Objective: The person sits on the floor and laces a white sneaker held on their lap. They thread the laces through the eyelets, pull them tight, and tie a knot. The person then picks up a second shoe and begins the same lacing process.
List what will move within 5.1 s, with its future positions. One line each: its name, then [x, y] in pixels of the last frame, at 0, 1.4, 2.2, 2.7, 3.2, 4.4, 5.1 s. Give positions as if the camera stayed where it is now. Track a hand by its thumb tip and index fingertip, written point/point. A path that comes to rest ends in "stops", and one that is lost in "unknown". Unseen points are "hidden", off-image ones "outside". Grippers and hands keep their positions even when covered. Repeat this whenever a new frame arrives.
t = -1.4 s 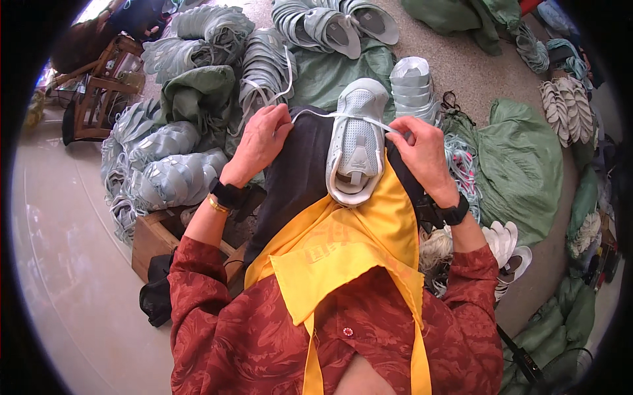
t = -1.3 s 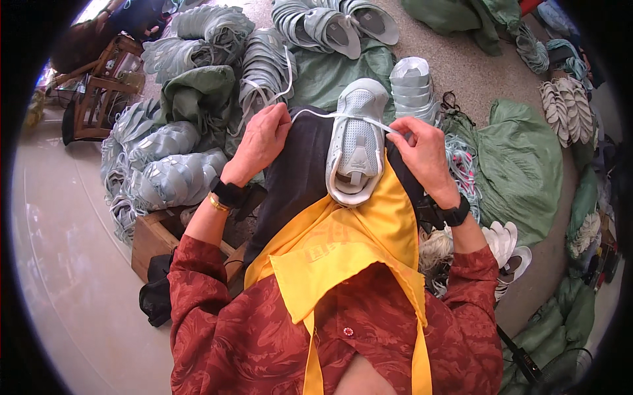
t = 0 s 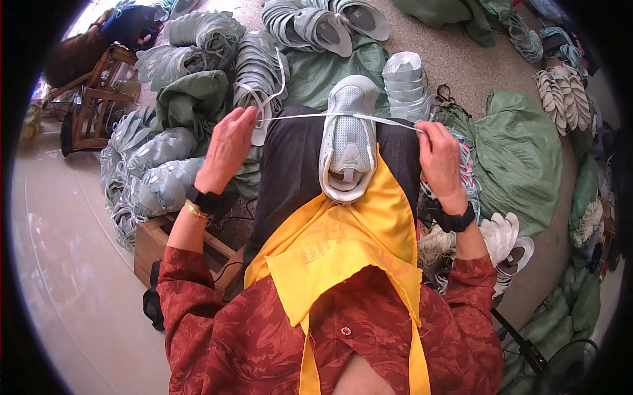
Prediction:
left hand: [252, 121]/[251, 117] [116, 156]/[116, 157] [94, 170]/[94, 170] [90, 170]/[90, 170] [83, 171]/[83, 170] [306, 137]/[303, 139] [323, 117]/[320, 118]
right hand: [422, 132]/[420, 126] [517, 199]/[515, 192] [524, 202]/[522, 198] [525, 193]/[522, 193] [533, 190]/[530, 191] [382, 124]/[379, 117] [373, 112]/[368, 107]

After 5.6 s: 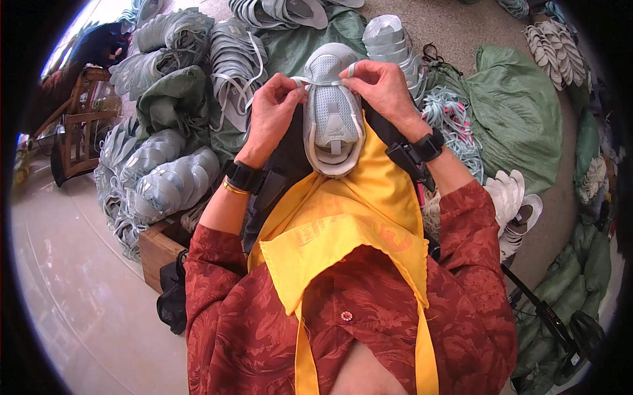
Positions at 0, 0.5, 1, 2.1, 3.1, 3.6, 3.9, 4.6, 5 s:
pale blue-white shoelace: [327, 83] [327, 84] [330, 82] [336, 82] [332, 83] [325, 88] [325, 89] [342, 90] [343, 93]
left hand: [302, 88]/[300, 92] [304, 80]/[300, 84] [306, 88]/[304, 88] [319, 86]/[310, 83] [318, 97]/[316, 82] [317, 94]/[313, 83] [317, 90]/[314, 85] [349, 92]/[354, 80] [303, 78]/[310, 90]
right hand: [343, 80]/[343, 75] [348, 81]/[352, 82] [350, 80]/[352, 81] [354, 88]/[358, 78] [355, 90]/[353, 90] [328, 95]/[330, 90] [329, 90]/[332, 88] [356, 75]/[359, 82] [411, 70]/[410, 84]

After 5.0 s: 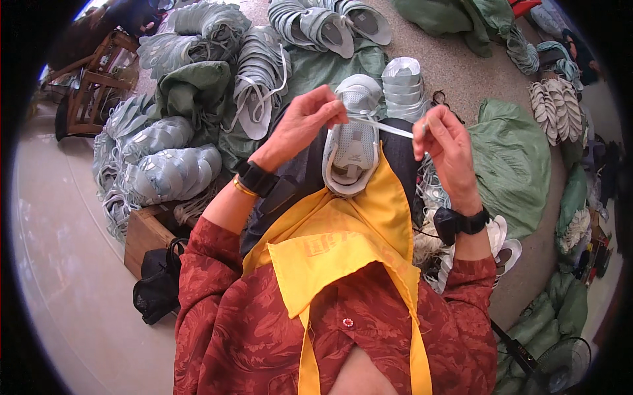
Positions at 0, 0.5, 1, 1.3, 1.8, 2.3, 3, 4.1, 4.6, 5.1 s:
pale blue-white shoelace: [372, 122] [374, 118] [377, 98] [380, 96] [374, 97] [371, 100] [367, 110] [399, 81] [404, 93] [397, 95]
left hand: [340, 101]/[342, 113] [351, 96]/[351, 100] [378, 82]/[375, 87] [383, 86]/[377, 91] [378, 87]/[376, 93] [380, 96]/[374, 101] [359, 124]/[358, 97] [332, 96]/[333, 91] [367, 105]/[370, 99] [351, 100]/[337, 96]
right hand: [433, 115]/[429, 126] [425, 107]/[419, 111] [396, 67]/[395, 73] [388, 57]/[389, 64] [383, 82]/[379, 81] [379, 86]/[374, 87] [377, 86]/[382, 96] unknown

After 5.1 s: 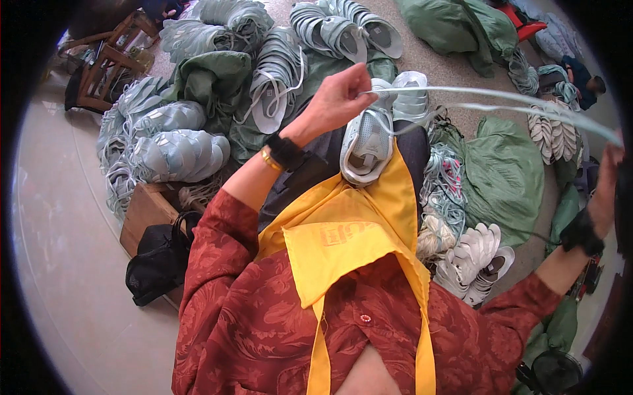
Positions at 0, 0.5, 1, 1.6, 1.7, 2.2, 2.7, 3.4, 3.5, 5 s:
pale blue-white shoelace: [415, 97] [360, 111] [367, 113] [372, 115] [372, 115] [372, 116] [372, 119] stops
left hand: [375, 98]/[364, 92] [254, 82]/[253, 88] [315, 104]/[308, 102] [360, 115]/[352, 114] [361, 115]/[353, 114] [362, 118]/[354, 114] [362, 123]/[357, 115] [364, 120]/[362, 114] [364, 120]/[362, 114] [360, 127]/[355, 122]

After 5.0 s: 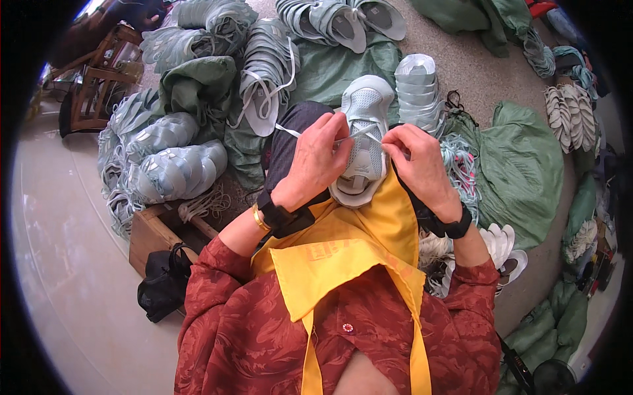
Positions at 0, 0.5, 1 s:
left hand: [348, 139]/[340, 135] [331, 131]/[326, 128] [354, 131]/[351, 129]
right hand: [387, 146]/[391, 141] [408, 151]/[409, 148] [378, 130]/[378, 120]

